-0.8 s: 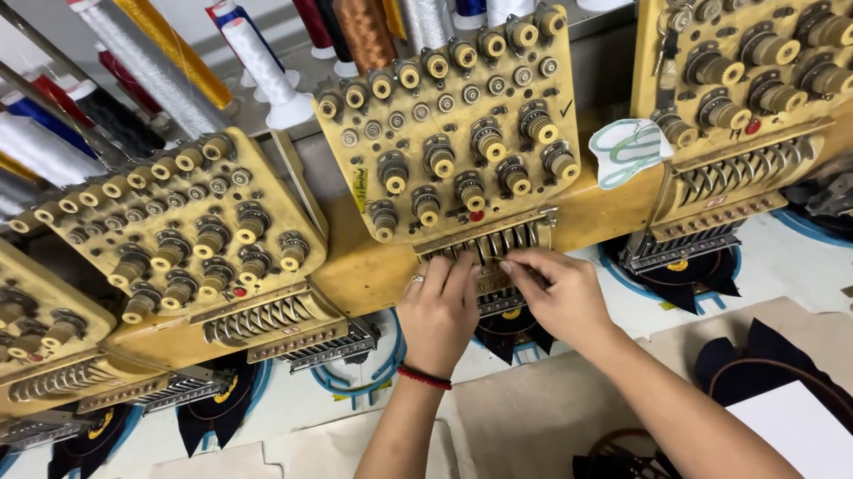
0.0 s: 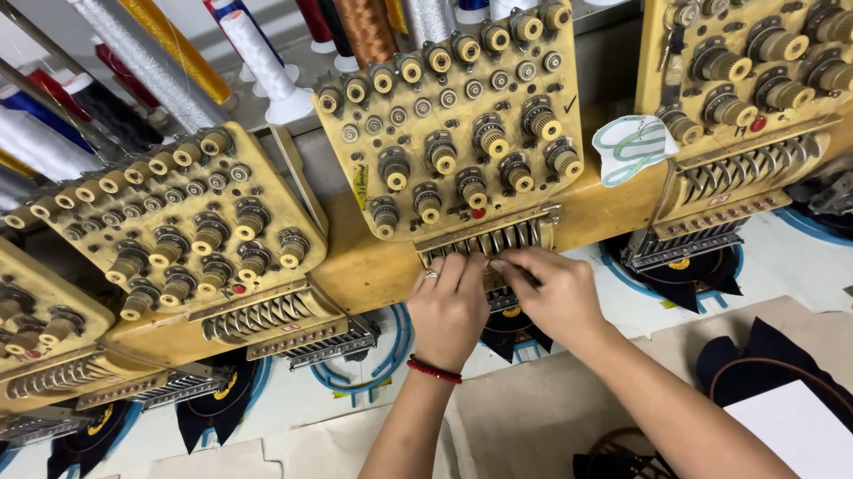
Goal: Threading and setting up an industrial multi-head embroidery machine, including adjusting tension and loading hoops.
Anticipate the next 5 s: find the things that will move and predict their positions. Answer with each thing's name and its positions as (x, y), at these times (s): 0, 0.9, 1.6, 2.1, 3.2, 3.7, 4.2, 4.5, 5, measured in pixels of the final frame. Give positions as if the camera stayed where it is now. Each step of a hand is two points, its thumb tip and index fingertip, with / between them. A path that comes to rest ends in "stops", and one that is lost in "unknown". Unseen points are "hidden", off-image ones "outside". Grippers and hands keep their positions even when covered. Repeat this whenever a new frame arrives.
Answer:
small metal thread snips: hidden (530, 309) (524, 311) (517, 313) (520, 315) (519, 317) (534, 341) (541, 353) (539, 354)
thin gold embroidery thread: hidden hidden hidden hidden hidden hidden (546, 322) (479, 314) (480, 313)
left hand: (477, 261)/(481, 257) (499, 319)/(499, 327) (484, 293)/(495, 301) (488, 291)/(488, 305) (485, 292)/(488, 306) (488, 290)/(490, 305) (500, 353)/(504, 357) (493, 322)/(505, 325) (497, 312)/(499, 320)
right hand: (501, 260)/(495, 256) (502, 300)/(500, 288) (495, 290)/(492, 291) (492, 291)/(489, 291) (492, 294)/(493, 293) (494, 294)/(493, 295) (528, 363)/(511, 352) (508, 310)/(506, 309) (506, 307)/(505, 305)

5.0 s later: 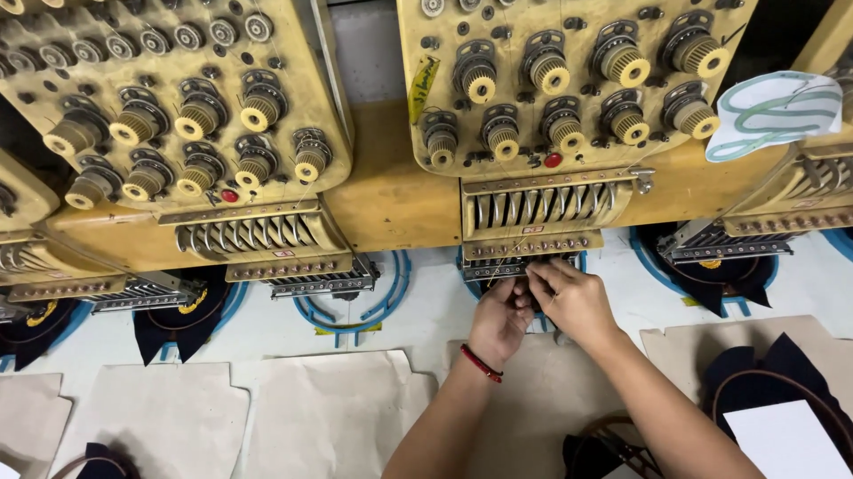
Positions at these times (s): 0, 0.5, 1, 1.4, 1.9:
small metal thread snips: (557, 330) (556, 330) (594, 315) (576, 329) hidden
left hand: (513, 276)/(514, 285) (515, 276)/(515, 286) (531, 311)/(532, 304) (503, 423)/(505, 405) (507, 333)/(516, 333)
right hand: (530, 274)/(530, 272) (530, 274)/(529, 272) (581, 294)/(570, 285) (537, 308)/(531, 308) unknown

